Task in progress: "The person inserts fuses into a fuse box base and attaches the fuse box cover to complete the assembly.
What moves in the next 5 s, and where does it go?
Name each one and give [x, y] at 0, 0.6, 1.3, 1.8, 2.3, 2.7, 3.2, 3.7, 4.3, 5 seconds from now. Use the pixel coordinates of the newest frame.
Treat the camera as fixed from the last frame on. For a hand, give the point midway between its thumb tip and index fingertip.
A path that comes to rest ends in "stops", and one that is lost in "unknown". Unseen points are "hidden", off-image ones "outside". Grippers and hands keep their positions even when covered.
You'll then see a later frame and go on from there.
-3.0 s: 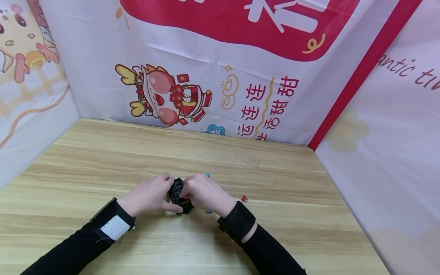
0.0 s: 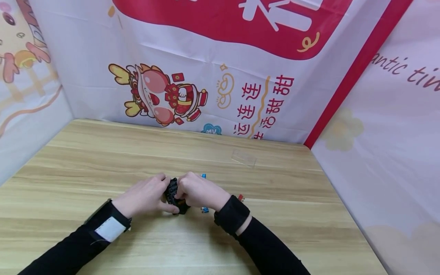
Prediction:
right hand: [178, 198] [177, 199] [179, 196] [178, 191] [183, 190] [186, 189] [199, 186] [214, 187] [232, 196] [239, 208]

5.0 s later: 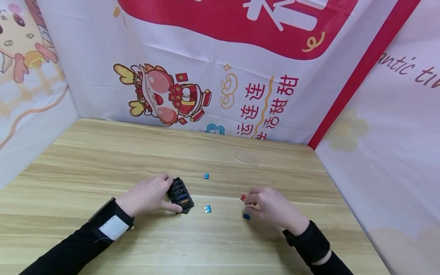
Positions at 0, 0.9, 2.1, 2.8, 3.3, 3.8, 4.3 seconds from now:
right hand: [242, 208] [242, 220] [243, 222] [243, 220] [244, 217] [246, 212] [248, 210]

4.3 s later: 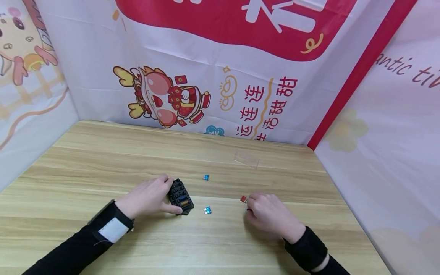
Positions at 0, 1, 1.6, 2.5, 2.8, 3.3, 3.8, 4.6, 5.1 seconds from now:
blue blade fuse: [248, 210] [246, 205] [245, 202] [244, 201] [243, 200] [239, 198] [227, 191] [205, 187] [195, 185]
right hand: [248, 211] [243, 206] [241, 203] [240, 201] [240, 199] [237, 197] [223, 192] [204, 188] [192, 186]

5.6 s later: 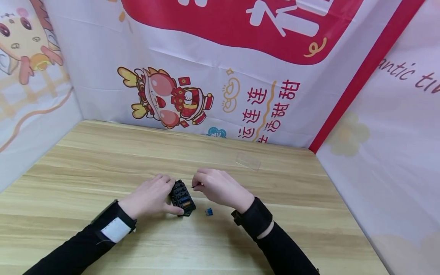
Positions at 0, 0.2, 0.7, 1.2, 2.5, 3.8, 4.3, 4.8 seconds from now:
blue blade fuse: [194, 187] [192, 188] [186, 189] [183, 191] hidden hidden hidden hidden
right hand: [191, 188] [189, 189] [183, 190] [180, 191] [178, 193] stops

